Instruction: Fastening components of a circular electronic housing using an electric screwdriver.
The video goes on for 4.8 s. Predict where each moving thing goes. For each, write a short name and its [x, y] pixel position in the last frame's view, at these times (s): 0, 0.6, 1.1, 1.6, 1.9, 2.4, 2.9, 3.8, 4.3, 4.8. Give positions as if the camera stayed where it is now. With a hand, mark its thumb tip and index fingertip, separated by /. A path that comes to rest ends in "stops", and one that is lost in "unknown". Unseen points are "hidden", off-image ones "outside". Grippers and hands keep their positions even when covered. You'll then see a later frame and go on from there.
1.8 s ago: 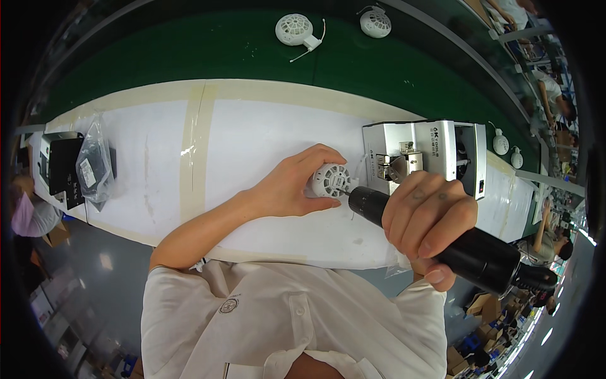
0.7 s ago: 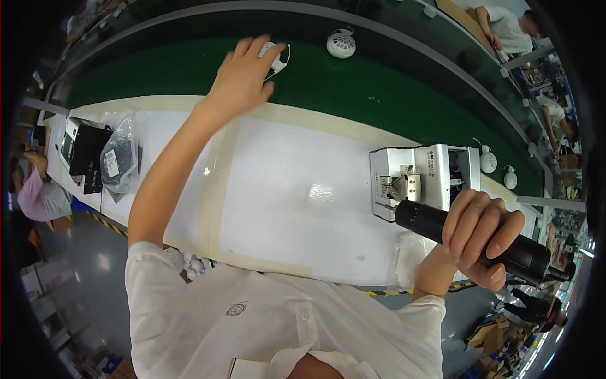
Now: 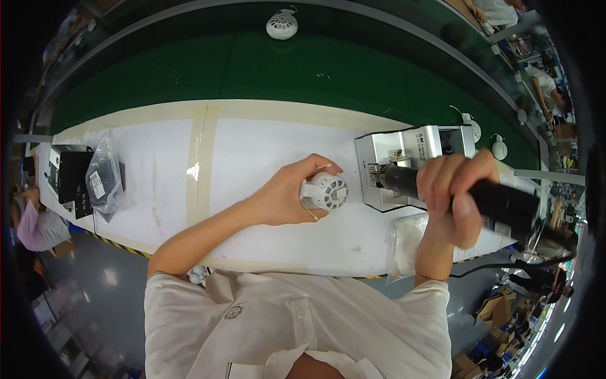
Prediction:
black electric screwdriver: [469, 196] [469, 223] [438, 232] [422, 230] [416, 234] [413, 237] [464, 227] [413, 209] [404, 204] [462, 208]
white circular housing: [329, 191] [325, 192] [323, 194] [322, 193] [319, 192] [321, 191] [326, 193] [318, 190] [314, 189] hidden
left hand: [319, 213]/[331, 176] [325, 213]/[338, 179] [322, 214]/[339, 185] [321, 214]/[339, 185] [320, 212]/[337, 184] [318, 212]/[338, 185] [324, 211]/[335, 187] [320, 210]/[319, 186] [314, 211]/[319, 185] [231, 152]/[247, 125]
right hand: [447, 218]/[456, 189] [459, 249]/[481, 220] [434, 270]/[445, 239] [402, 271]/[412, 244] [390, 279]/[400, 252] [384, 277]/[392, 255] [453, 251]/[466, 225] [407, 240]/[412, 212] [395, 229]/[400, 205] [487, 248]/[495, 216]

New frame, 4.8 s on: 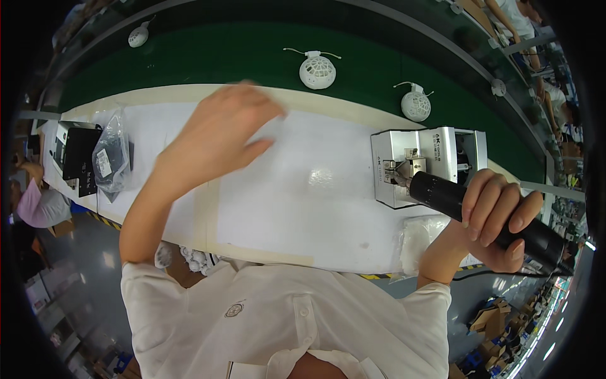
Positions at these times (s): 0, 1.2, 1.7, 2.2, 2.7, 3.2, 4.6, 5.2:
black electric screwdriver: [492, 218] [428, 201] [439, 200] [465, 212] [440, 214] [422, 208] [434, 272] [432, 172]
white circular housing: [317, 72] [331, 180] [341, 183] [342, 181] [336, 178] [332, 176] hidden hidden
white circular housing: [416, 105] [416, 105] [416, 105] [416, 105] [416, 105] [416, 105] [190, 73] [309, 172]
left hand: [255, 139]/[276, 112] [327, 199]/[339, 166] [336, 203]/[348, 169] [338, 202]/[349, 168] [333, 198]/[342, 165] [329, 197]/[337, 163] [192, 81]/[191, 55] [318, 197]/[332, 165]
right hand: [511, 259]/[521, 229] [420, 235]/[429, 210] [429, 230]/[434, 206] [452, 230]/[462, 211] [432, 251]/[440, 225] [412, 246]/[420, 218] [450, 332]/[441, 338] [412, 188]/[421, 168]

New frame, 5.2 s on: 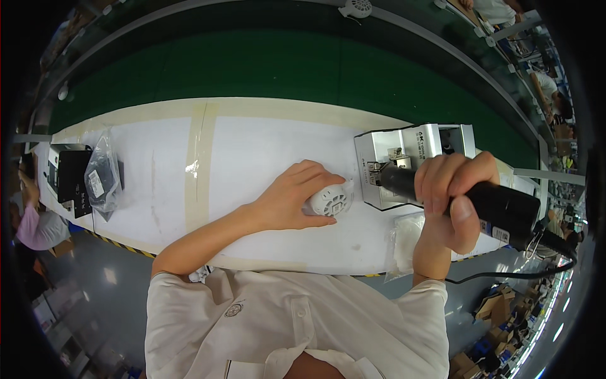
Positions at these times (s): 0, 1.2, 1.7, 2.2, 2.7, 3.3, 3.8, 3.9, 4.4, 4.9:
black electric screwdriver: [464, 197] [421, 215] [449, 215] [424, 214] [409, 218] [404, 210] [416, 205] [428, 212] [494, 233] [507, 227]
white circular housing: [329, 200] [314, 184] [310, 183] [309, 178] [302, 177] [258, 200] hidden hidden hidden hidden
left hand: [330, 214]/[344, 180] [325, 209]/[336, 172] [328, 207]/[333, 171] [327, 206]/[330, 169] [322, 203]/[324, 168] [282, 216]/[300, 188] [165, 254]/[170, 252] [169, 244]/[173, 241] [288, 195]/[298, 185] [374, 275]/[401, 253]
right hand: [444, 216]/[452, 192] [406, 254]/[413, 223] [432, 238]/[447, 216] [413, 250]/[422, 222] [393, 261]/[402, 235] [406, 248]/[408, 226] [421, 249]/[429, 217] [435, 252]/[442, 224] [501, 288]/[516, 261] [515, 299]/[538, 266]

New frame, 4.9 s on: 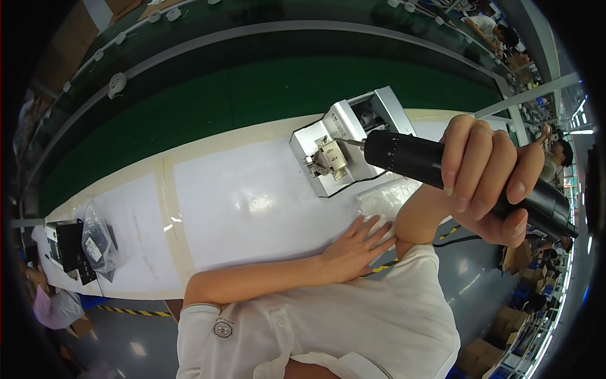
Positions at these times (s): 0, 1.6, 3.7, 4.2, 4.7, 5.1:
black electric screwdriver: [469, 172] [476, 129] hidden [461, 142] [460, 153] [414, 126]
left hand: [373, 265]/[391, 237] [331, 241]/[343, 225] [369, 329]/[422, 343] [310, 203]/[287, 141] [298, 193]/[281, 134] [214, 170]/[214, 180]
right hand: [507, 239]/[518, 197] [571, 194]/[567, 139] unknown

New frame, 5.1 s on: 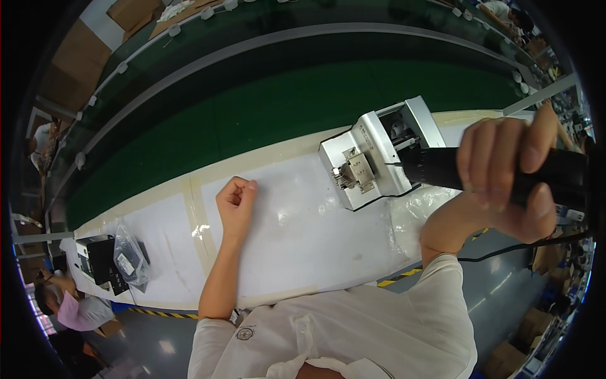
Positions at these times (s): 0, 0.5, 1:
black electric screwdriver: [502, 172] [429, 152] [429, 140]
right hand: [535, 212]/[533, 157] [431, 164]/[426, 126] [410, 148]/[407, 120]

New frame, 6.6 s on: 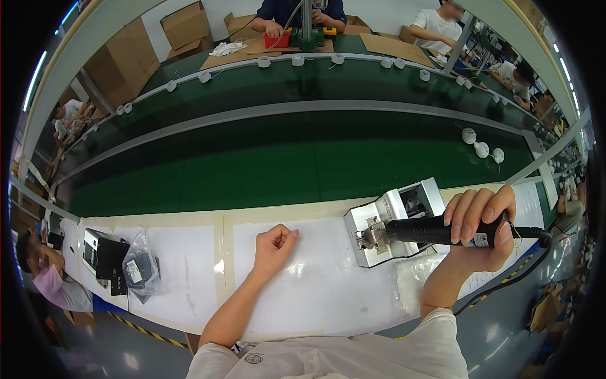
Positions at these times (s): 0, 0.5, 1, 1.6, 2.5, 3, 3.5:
black electric screwdriver: hidden hidden [446, 231] [458, 227] [460, 226] hidden hidden

